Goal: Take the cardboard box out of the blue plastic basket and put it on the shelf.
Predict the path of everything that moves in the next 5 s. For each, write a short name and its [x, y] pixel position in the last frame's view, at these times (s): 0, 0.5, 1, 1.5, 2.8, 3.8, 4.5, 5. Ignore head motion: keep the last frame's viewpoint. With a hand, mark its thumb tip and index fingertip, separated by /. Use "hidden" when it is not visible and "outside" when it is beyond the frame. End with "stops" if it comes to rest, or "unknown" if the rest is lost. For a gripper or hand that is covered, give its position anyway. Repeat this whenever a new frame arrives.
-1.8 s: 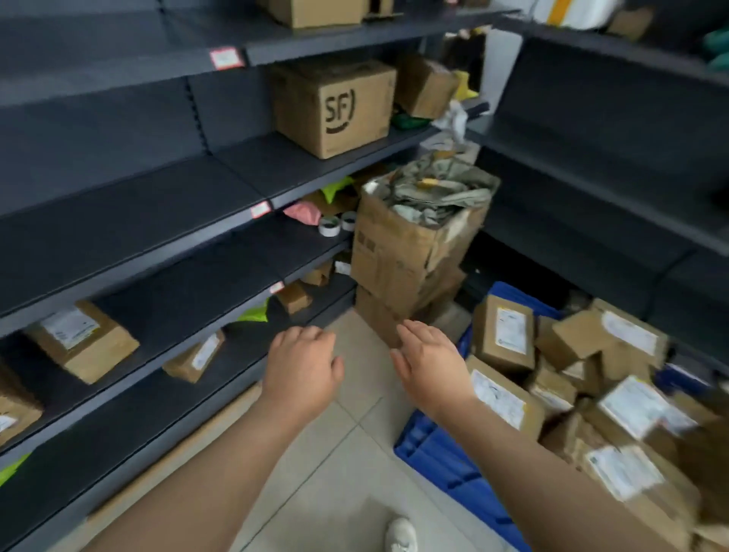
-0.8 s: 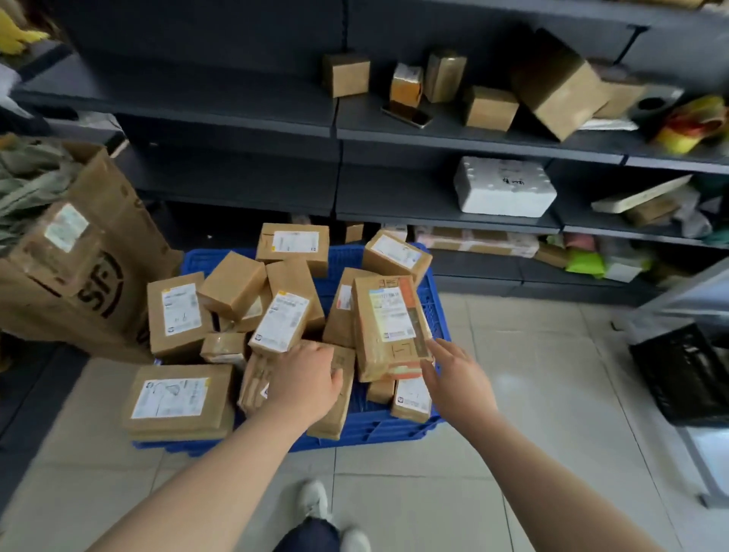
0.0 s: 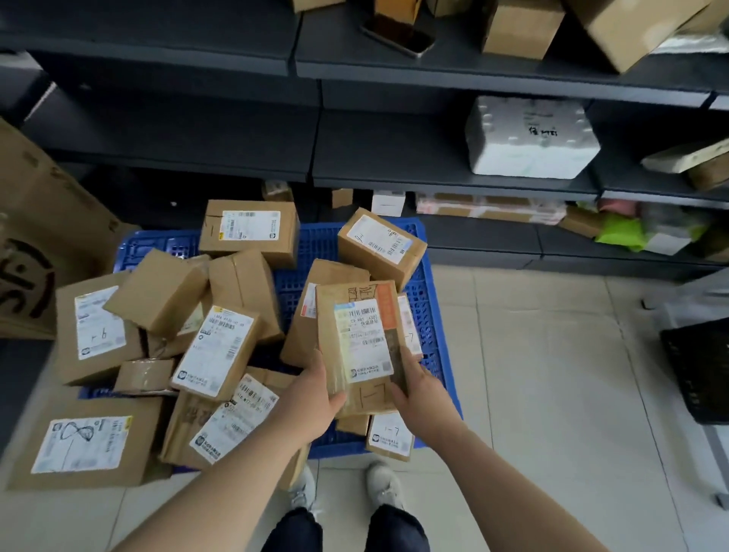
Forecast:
cardboard box with orange print: [361, 345] [356, 296] outside hidden hidden hidden hidden hidden
left hand: [348, 387]/[320, 340] [344, 349]/[292, 294] outside unknown
right hand: [388, 380]/[398, 340] [398, 332]/[399, 280] outside unknown

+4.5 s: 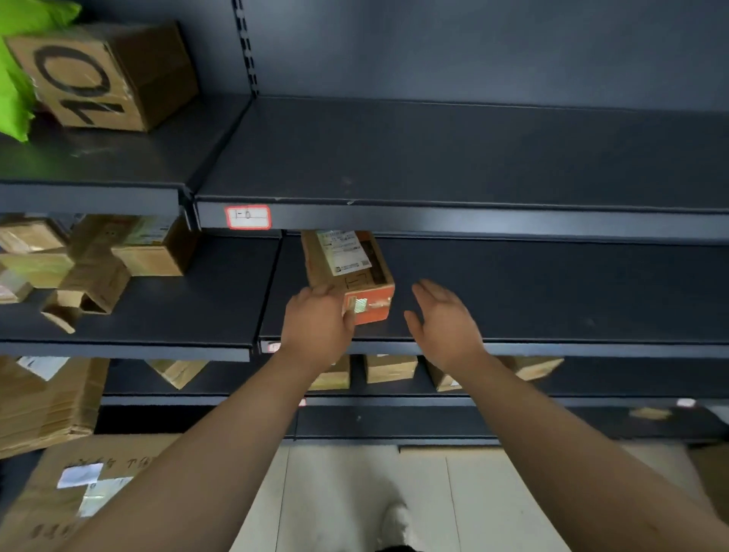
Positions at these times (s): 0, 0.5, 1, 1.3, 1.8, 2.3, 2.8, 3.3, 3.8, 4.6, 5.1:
cardboard box with label marked 1-8: outside outside outside outside outside outside outside outside outside outside [615, 409]
left hand: [350, 307]/[342, 295] [691, 473]/[667, 432] outside unknown
right hand: [408, 309]/[414, 283] outside unknown

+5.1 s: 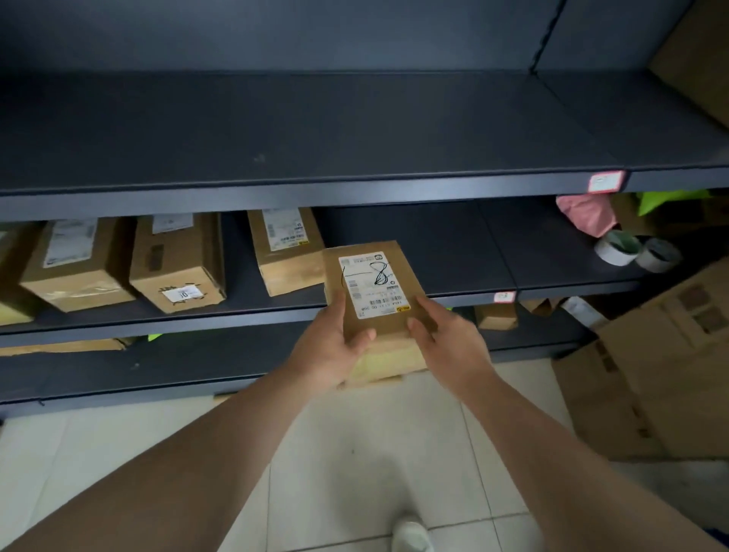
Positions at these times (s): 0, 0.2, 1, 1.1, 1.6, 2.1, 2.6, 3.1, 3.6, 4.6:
cardboard box with label marked 1-8: [376, 306] [389, 274] [377, 236] [378, 236] [384, 242] stops
left hand: [375, 327]/[362, 284] [390, 291]/[377, 260] [379, 252]/[366, 237] [378, 254]/[368, 240] [460, 328]/[450, 311] outside unknown
right hand: [412, 314]/[419, 288] [419, 277]/[422, 258] [408, 238]/[411, 224] [410, 243]/[414, 226] [498, 348]/[514, 324] outside unknown

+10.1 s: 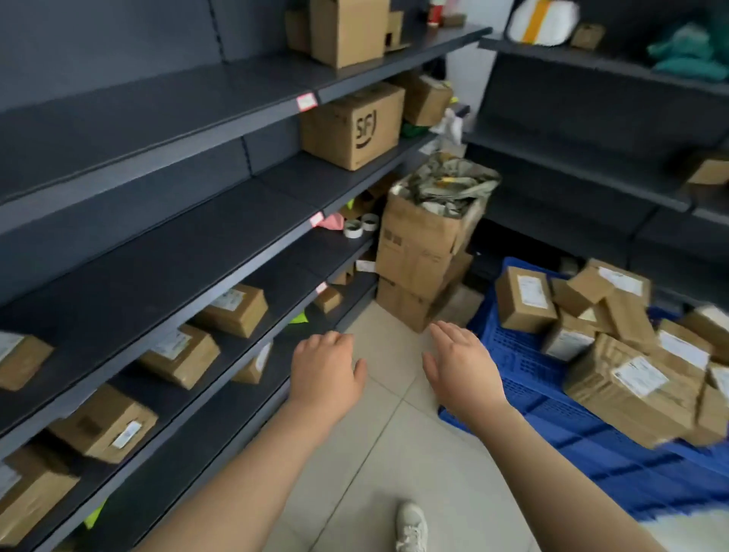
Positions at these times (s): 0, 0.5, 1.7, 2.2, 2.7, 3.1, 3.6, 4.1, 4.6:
large cardboard box printed BOPP: [632, 389] [632, 389] [632, 389] [635, 394] [644, 394] [643, 406] [651, 393] [651, 339] [528, 322]
left hand: [364, 353]/[352, 337] [634, 393]/[607, 377] [633, 374]/[612, 364] [629, 398]/[596, 375] [624, 390]/[622, 347] [619, 409]/[610, 383] [644, 411]/[620, 365] [675, 380]/[622, 326] [566, 370]/[495, 322]
right hand: [428, 352]/[432, 330] outside [718, 407]/[718, 408] [698, 426]/[700, 423] [675, 424]/[715, 426] [656, 427]/[682, 420] [686, 423]/[701, 406] [700, 363]/[704, 329] [565, 313]/[548, 265]

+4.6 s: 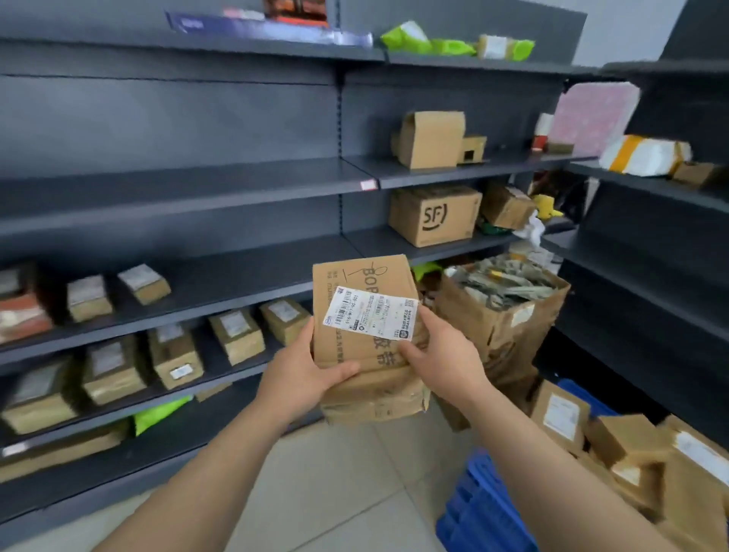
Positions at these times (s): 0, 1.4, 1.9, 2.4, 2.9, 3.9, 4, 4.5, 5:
large cardboard box printed BOPP: [368, 333] outside outside outside outside hidden hidden hidden hidden
left hand: [365, 369]/[338, 319] outside outside outside outside [364, 297]/[375, 288] [399, 319]/[409, 308] [512, 343]/[513, 337] [589, 378]/[579, 371]
right hand: [398, 338]/[405, 302] outside outside outside outside/[6, 139] [392, 323]/[407, 328] [431, 348]/[443, 355] [565, 384]/[578, 391] [644, 430]/[660, 434]

